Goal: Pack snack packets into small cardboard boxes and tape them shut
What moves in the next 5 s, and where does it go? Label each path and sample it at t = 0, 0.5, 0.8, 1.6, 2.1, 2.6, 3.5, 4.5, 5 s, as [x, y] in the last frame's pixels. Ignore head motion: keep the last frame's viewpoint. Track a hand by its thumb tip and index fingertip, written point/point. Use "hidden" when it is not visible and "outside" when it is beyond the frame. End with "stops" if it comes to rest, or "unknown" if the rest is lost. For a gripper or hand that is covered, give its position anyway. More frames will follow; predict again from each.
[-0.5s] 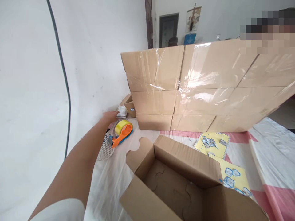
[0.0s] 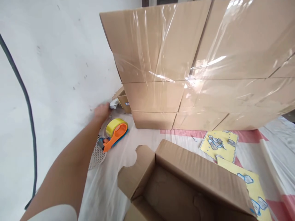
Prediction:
small cardboard box: [182, 187] [182, 187] [182, 187] [182, 187] [175, 186] [183, 204] [179, 207] outside [176, 212]
white and red snack packets: [113, 104] [99, 160] [92, 159] [139, 205] outside outside outside outside hidden
left hand: [115, 105]/[112, 104] [79, 121]/[83, 123] [107, 153]/[92, 144] unknown

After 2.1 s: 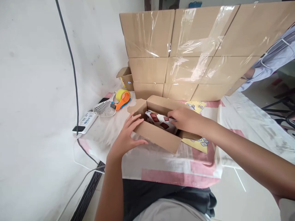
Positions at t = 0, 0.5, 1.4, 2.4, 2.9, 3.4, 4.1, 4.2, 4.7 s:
small cardboard box: [159, 125] [162, 129] [160, 128] [155, 131] [157, 126] [157, 124] [157, 115] stops
orange tape dispenser with yellow roll: [122, 99] [122, 99] [122, 99] [122, 99] [122, 99] [122, 99] [122, 98] [122, 97] [109, 120]
left hand: [146, 139]/[145, 120] [137, 133]/[144, 129] [138, 127]/[122, 112] [133, 138]/[125, 126] [141, 127]/[144, 115] [151, 132]/[153, 121] [124, 105]/[114, 98] [124, 104]/[115, 97] [119, 129]/[83, 130]
right hand: [172, 119]/[169, 120] [180, 109]/[176, 109] [191, 116]/[193, 100] [173, 118]/[168, 110] [175, 117]/[169, 116] [179, 138]/[171, 108] [170, 126]/[183, 101] [171, 125]/[188, 100] [158, 141]/[152, 127]

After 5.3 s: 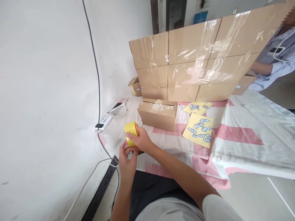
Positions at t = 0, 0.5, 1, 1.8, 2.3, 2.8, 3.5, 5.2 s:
orange tape dispenser with yellow roll: [132, 134] [138, 135] [138, 132] [137, 132] [137, 132] [138, 133] [139, 133] [136, 133]
left hand: [137, 147]/[128, 142] [141, 150]/[133, 147] [140, 146]/[141, 152] [138, 152]/[138, 163] [138, 157]/[136, 169] [140, 178]/[137, 195] [137, 182]/[135, 187] [140, 175]/[142, 172]
right hand: [124, 132]/[128, 137] [133, 121]/[134, 127] [134, 124]/[135, 125] [135, 123]/[135, 127] [138, 120]/[137, 126] [140, 117]/[138, 126] [140, 118]/[137, 124] [132, 123]/[138, 128]

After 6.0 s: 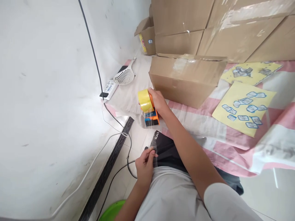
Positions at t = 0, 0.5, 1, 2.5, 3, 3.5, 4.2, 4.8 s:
orange tape dispenser with yellow roll: [147, 107] [146, 107] [147, 107] [127, 71] [140, 69] [142, 67] stops
strip of clear tape: hidden hidden [153, 156] [130, 140] [136, 144] [140, 141] [153, 134] [175, 118]
left hand: [152, 151]/[154, 148] [153, 154]/[153, 158] [155, 153]/[150, 148] [128, 136]/[130, 144] [134, 139]/[136, 147] [136, 163]/[138, 173] [157, 135]/[159, 137] [170, 118]/[169, 121]

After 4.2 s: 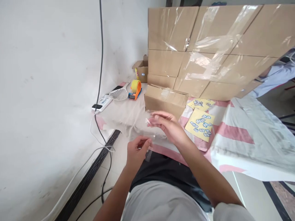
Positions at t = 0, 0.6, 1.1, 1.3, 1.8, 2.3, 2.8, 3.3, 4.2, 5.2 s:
small cardboard box: [166, 101] [166, 101] [166, 101] [166, 101] [166, 101] [166, 101] [166, 101] [166, 101] [172, 95] [165, 104]
strip of clear tape: [149, 136] [164, 125] [173, 96] [169, 98] [161, 99] [166, 94] [164, 96] [164, 94] [167, 87] [164, 91]
left hand: [151, 139]/[150, 142] [160, 126]/[158, 129] [169, 106]/[166, 112] [164, 107]/[162, 111] [146, 108]/[143, 112] [149, 107]/[147, 105] [159, 106]/[155, 107] [159, 103]/[152, 104] [156, 94]/[151, 96] [152, 96]/[146, 98]
right hand: [155, 115]/[151, 116] [174, 113]/[169, 101] [176, 81]/[175, 73] [175, 83]/[171, 76] [175, 86]/[166, 78] [173, 84]/[170, 76] [172, 81]/[167, 75] [174, 83]/[169, 75] [176, 68]/[175, 60] [175, 83]/[177, 76]

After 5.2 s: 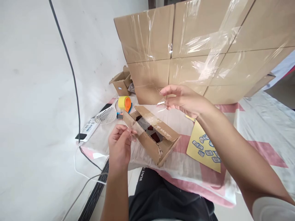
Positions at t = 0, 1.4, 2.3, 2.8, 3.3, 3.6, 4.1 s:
strip of clear tape: [147, 118] [146, 128] [143, 128] [145, 128] [151, 129] stops
left hand: [132, 128]/[126, 130] [136, 133]/[128, 141] [130, 139]/[124, 137] unknown
right hand: [161, 105]/[161, 95] [158, 125]/[154, 119] [156, 122]/[156, 121] [152, 122]/[145, 119] [155, 118]/[147, 119] [156, 130]/[145, 126] [157, 132]/[151, 135]

